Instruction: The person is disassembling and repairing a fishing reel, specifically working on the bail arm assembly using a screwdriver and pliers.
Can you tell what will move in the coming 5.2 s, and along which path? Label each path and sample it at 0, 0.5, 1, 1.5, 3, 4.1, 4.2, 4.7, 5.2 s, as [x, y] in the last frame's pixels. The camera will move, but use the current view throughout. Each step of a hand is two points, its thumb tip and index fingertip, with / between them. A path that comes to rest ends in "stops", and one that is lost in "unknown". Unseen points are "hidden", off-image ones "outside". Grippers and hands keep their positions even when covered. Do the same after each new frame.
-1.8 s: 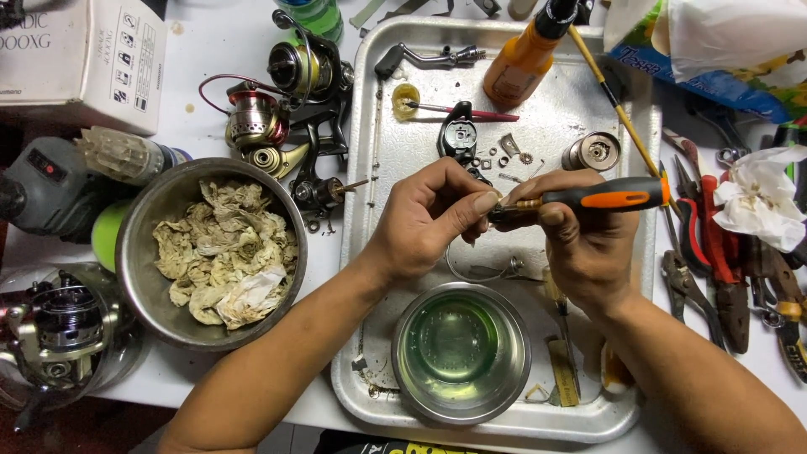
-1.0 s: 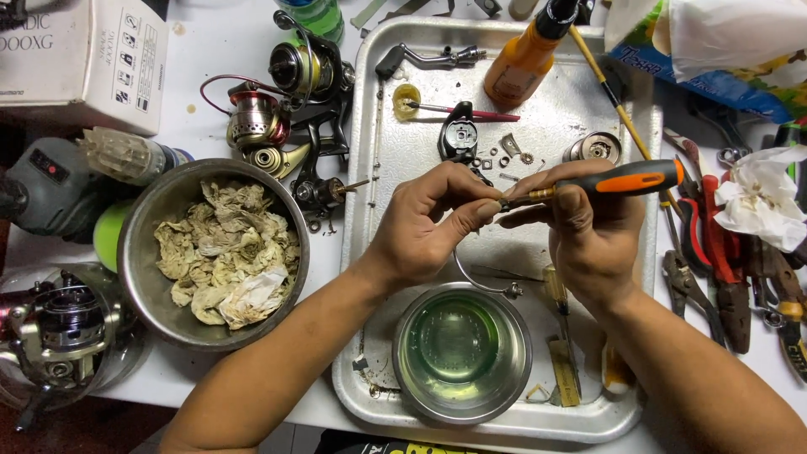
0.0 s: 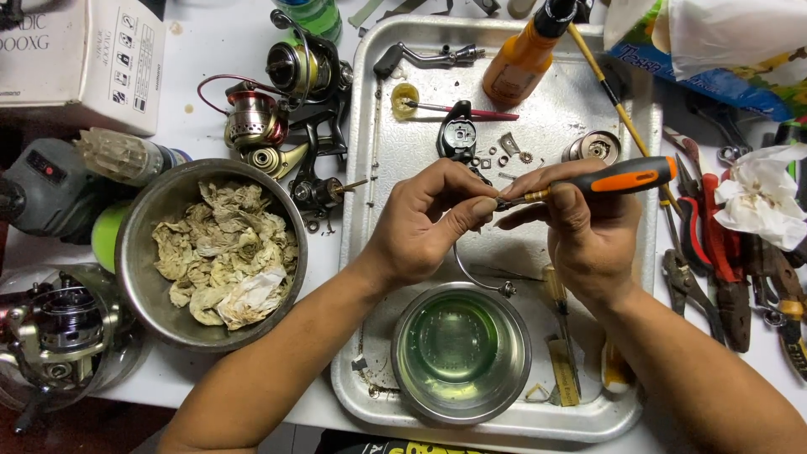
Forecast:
black and orange screwdriver: [595, 182] [603, 187] [558, 219] [547, 228] [583, 225] [589, 246] [598, 242] [597, 252] [593, 261]
curved metal bail arm assembly: [474, 256] [463, 230] [470, 182] [499, 176] [519, 196] [504, 230] [504, 231] [524, 229] [521, 247]
left hand: [487, 201]/[492, 192] [475, 177]/[491, 167] [460, 164]/[460, 165] [466, 165]/[466, 158] [479, 207]/[496, 173] [482, 237]/[495, 197] [483, 239]/[498, 196] [488, 239]/[498, 201] [485, 254]/[491, 213]
right hand: [565, 183]/[542, 186] [566, 181]/[550, 170] [539, 227]/[525, 181] [524, 224]/[516, 195] [570, 228]/[554, 204] [577, 243]/[552, 222] [589, 240]/[567, 216] [575, 243]/[559, 229] [575, 253]/[557, 245]

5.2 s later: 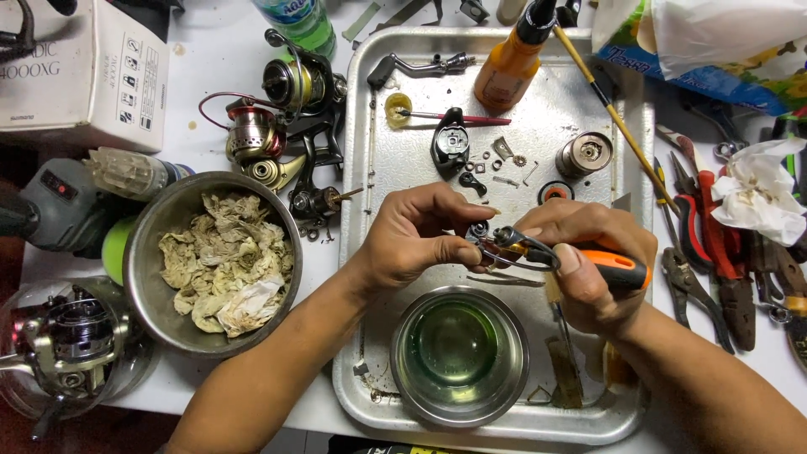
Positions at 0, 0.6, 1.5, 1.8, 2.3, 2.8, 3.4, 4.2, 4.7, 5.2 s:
black and orange screwdriver: [577, 261] [579, 256] [576, 258] [594, 202] [564, 198] [556, 209] [584, 216] [574, 215] [579, 212] [576, 208]
curved metal bail arm assembly: [511, 248] [508, 243] [502, 244] [482, 250] [481, 245] [495, 208] [476, 193] [490, 222] [508, 230] [520, 218]
left hand: [476, 257]/[481, 216] [476, 246]/[482, 207] [478, 246]/[483, 205] [483, 233]/[492, 186] [476, 214]/[467, 204] [456, 208]/[478, 181] [464, 199]/[472, 185] [488, 237]/[502, 192] [496, 250]/[502, 209] [495, 248]/[502, 206]
right hand: [559, 253]/[544, 246] [571, 253]/[540, 234] [572, 255]/[541, 236] [596, 193]/[580, 179] [529, 202]/[525, 179] [510, 213]/[531, 188] [548, 215]/[544, 197] [538, 210]/[521, 199] [542, 208]/[526, 214] [542, 206]/[528, 209]

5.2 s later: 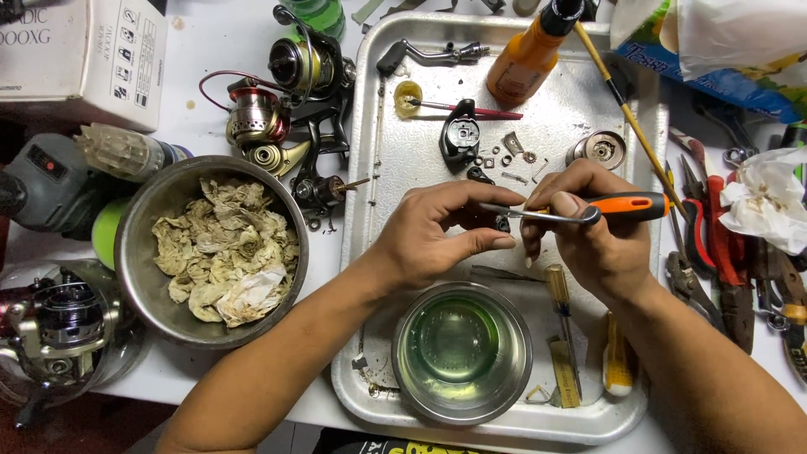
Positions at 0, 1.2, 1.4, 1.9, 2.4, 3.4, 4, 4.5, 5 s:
black and orange screwdriver: [595, 208] [603, 221] [599, 217] [600, 217] [604, 224] [603, 220] [605, 222] [604, 215] [606, 227]
curved metal bail arm assembly: [535, 216] [540, 234] [542, 239] [541, 237] [544, 241] [545, 244] [538, 222] [525, 210] [496, 197]
left hand: [508, 246]/[517, 203] [519, 251]/[528, 199] [522, 251]/[532, 198] [521, 249]/[527, 198] [521, 243]/[527, 194] [520, 242]/[531, 198] [518, 241]/[524, 196] [518, 237]/[522, 188] [513, 228]/[523, 188]

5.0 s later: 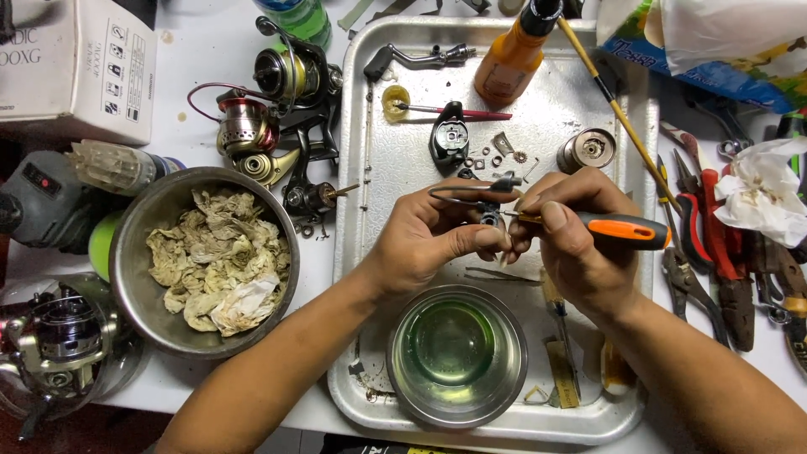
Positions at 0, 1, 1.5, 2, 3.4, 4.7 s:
curved metal bail arm assembly: [482, 199] [488, 231] [490, 238] [490, 250] [512, 226] [506, 216]
left hand: [499, 230]/[509, 189] [510, 243]/[519, 195] [505, 235]/[515, 192] [498, 242]/[502, 207] [503, 253]/[490, 227] [500, 246]/[481, 217]
right hand: [550, 206]/[537, 208] [542, 214]/[533, 221] [539, 207]/[527, 220] [527, 207]/[521, 223] [547, 218]/[550, 223] [555, 207]/[548, 215]

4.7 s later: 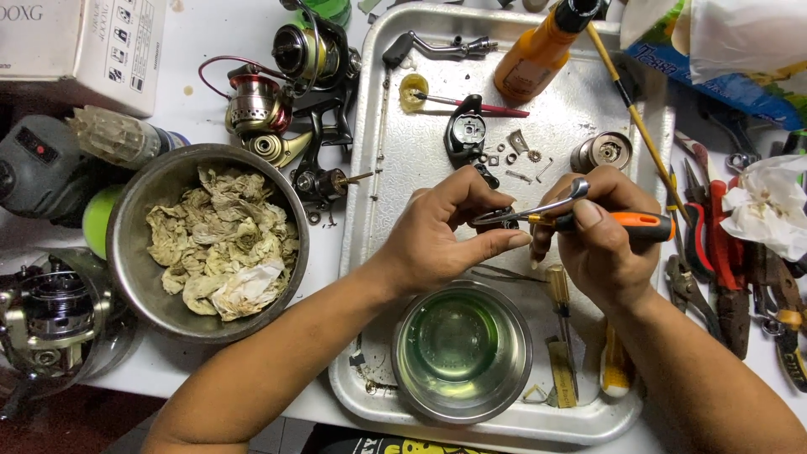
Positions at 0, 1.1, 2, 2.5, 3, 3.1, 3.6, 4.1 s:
curved metal bail arm assembly: [527, 213] [526, 223] [535, 223] [535, 237] [534, 226] [531, 224] [532, 237] [536, 255]
left hand: [519, 243]/[501, 213] [522, 257]/[505, 227] [525, 252]/[514, 214] [524, 256]/[520, 222] [520, 254]/[515, 219] [517, 256]/[512, 229] [525, 262]/[516, 236] [526, 258]/[529, 222]
right hand: [579, 207]/[569, 214] [582, 207]/[573, 220] [594, 204]/[571, 217] [583, 206]/[560, 227] [584, 203]/[563, 225] [581, 205]/[560, 224] [581, 203]/[563, 230] [600, 195]/[578, 218]

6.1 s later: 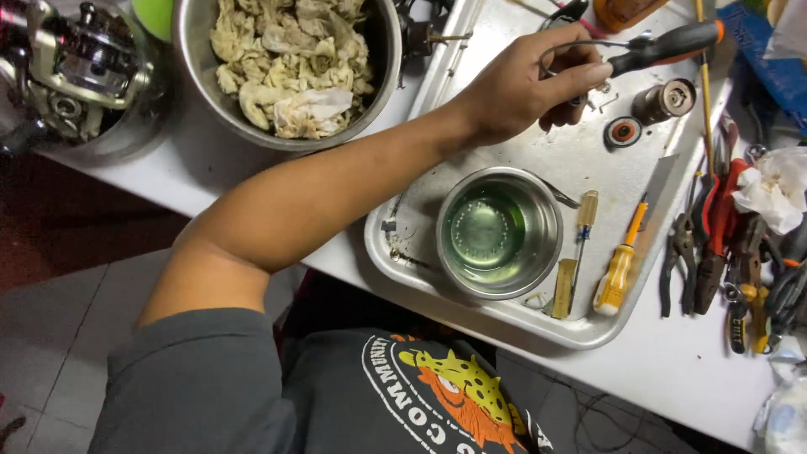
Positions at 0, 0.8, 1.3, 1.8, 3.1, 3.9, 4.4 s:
black and orange screwdriver: [656, 50] [673, 66] [703, 76] [683, 121] [679, 127] [702, 124] [702, 131]
curved metal bail arm assembly: [583, 61] [602, 70] [619, 83] [611, 115] [608, 130] [605, 122] [595, 119]
left hand: [611, 70]/[598, 77] [629, 80]/[609, 84] [638, 96]/[622, 105] [609, 137]/[623, 105] [586, 133]/[602, 112] [616, 128]/[619, 99] [606, 134]/[618, 105]

